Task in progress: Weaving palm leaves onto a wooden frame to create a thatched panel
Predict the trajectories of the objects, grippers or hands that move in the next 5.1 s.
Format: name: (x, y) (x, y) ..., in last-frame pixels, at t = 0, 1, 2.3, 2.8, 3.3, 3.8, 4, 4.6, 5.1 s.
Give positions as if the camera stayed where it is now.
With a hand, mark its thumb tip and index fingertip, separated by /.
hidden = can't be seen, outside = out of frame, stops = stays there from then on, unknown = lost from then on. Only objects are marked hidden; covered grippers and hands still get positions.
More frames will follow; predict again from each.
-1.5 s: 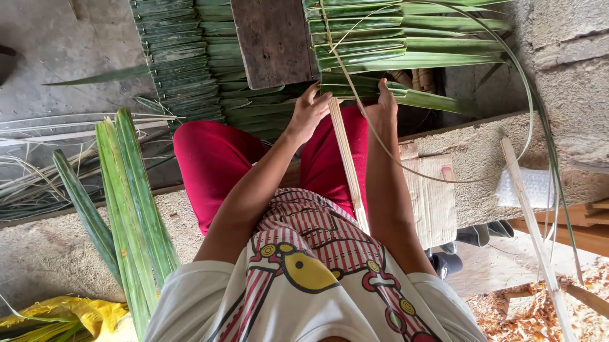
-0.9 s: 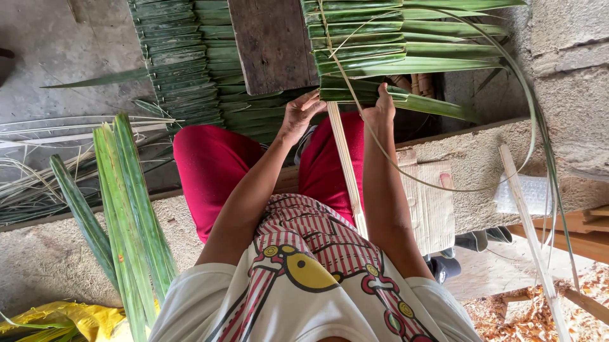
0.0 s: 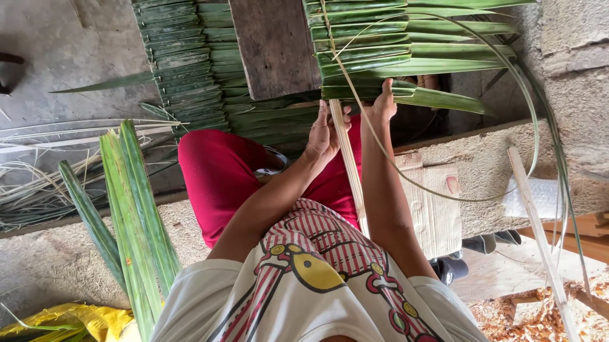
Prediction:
palm thatch panel on a wooden slat: (373, 40) (371, 41) (368, 32) (369, 30) (381, 24) (382, 23) (378, 24) (373, 30) (373, 35)
long thin binding strip: (537, 138) (537, 138) (531, 126) (511, 139) (568, 145) (547, 162) (496, 133) (519, 119) (505, 126)
folded green palm leaf: (398, 92) (396, 82) (391, 72) (391, 71) (403, 66) (402, 66) (399, 70) (397, 73) (396, 76)
left hand: (323, 101)/(341, 101) (318, 92)/(349, 101) (327, 65)/(320, 82) (335, 49)/(331, 43) (329, 36)/(326, 36) (322, 70)/(318, 74) (314, 85)/(316, 74) (322, 74)/(319, 83) (321, 75)/(317, 82)
right hand: (390, 79)/(383, 92) (388, 74)/(384, 86) (341, 57)/(345, 72) (341, 60)/(342, 64) (357, 54)/(356, 57) (353, 48)/(358, 49) (351, 50)/(351, 55) (347, 53)/(348, 62) (344, 56)/(347, 63)

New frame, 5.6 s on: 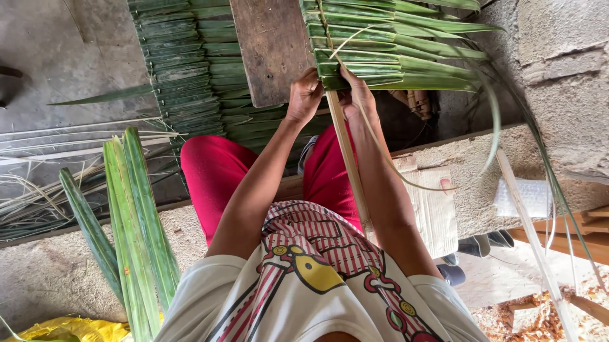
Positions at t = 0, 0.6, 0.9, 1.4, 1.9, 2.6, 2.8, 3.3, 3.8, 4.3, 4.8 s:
palm thatch panel on a wooden slat: (366, 42) (366, 40) (361, 37) (377, 43) (366, 31) (364, 36) (364, 37) (361, 39) (360, 40) (354, 23) (351, 24)
long thin binding strip: (496, 123) (433, 125) (408, 122) (387, 78) (361, 26) (358, 18) (357, 23) (362, 27) (365, 20) outside (413, 46)
folded green palm leaf: (388, 82) (389, 79) (384, 79) (387, 76) (388, 79) (387, 83) (387, 83) (383, 84) (382, 85) (379, 83) (376, 85)
left hand: (323, 78)/(326, 84) (336, 77)/(334, 73) (342, 74)/(339, 77) unknown
right hand: (337, 61)/(337, 71) (341, 66)/(340, 75) (335, 71)/(338, 79) (338, 65)/(346, 79) (336, 68)/(351, 82) (333, 72)/(339, 78) (332, 72)/(336, 80) (330, 75)/(335, 79) (331, 71)/(336, 85) (318, 67)/(322, 78) (314, 70)/(318, 79)

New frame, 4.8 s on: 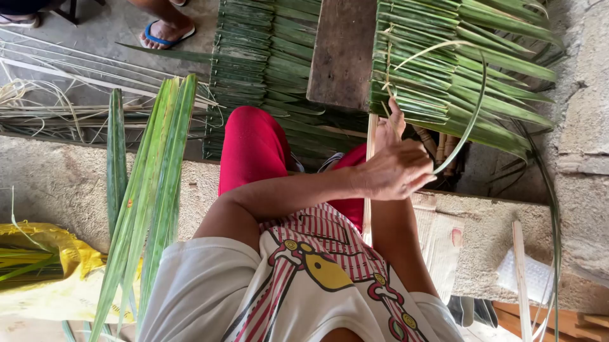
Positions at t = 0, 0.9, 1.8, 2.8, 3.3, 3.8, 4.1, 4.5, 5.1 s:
palm thatch panel on a wooden slat: (433, 62) (432, 72) (433, 63) (468, 15) (439, 20) (434, 22) (436, 23) (433, 23) (424, 25)
long thin binding strip: (480, 100) (513, 162) (533, 139) (389, 53) stops
folded green palm leaf: (436, 122) (435, 121) (435, 117) (451, 100) (433, 104) (432, 107) (437, 104) (437, 101) (433, 99)
left hand: (430, 173)/(419, 175) (410, 188)/(404, 192) (404, 210)/(400, 213) (302, 147)/(305, 145) (296, 144)/(301, 144) (296, 144)/(301, 141) (288, 147)/(294, 143) (180, 167)/(180, 163) (141, 193)/(143, 188)
right hand: (384, 89)/(383, 100) (390, 89)/(384, 97) (389, 90)/(385, 96) (406, 79)/(393, 91) (404, 86)/(385, 92) (397, 114)/(381, 112) (398, 113)/(388, 114) (388, 109)/(382, 108) (382, 112)/(376, 110)

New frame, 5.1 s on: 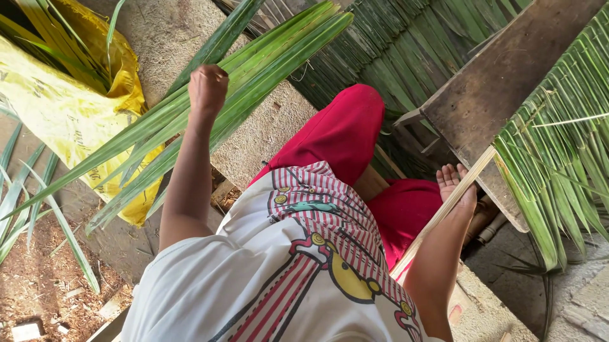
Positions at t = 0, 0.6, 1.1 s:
left hand: (224, 81)/(229, 79) (254, 103)/(242, 90) (259, 107)/(246, 92)

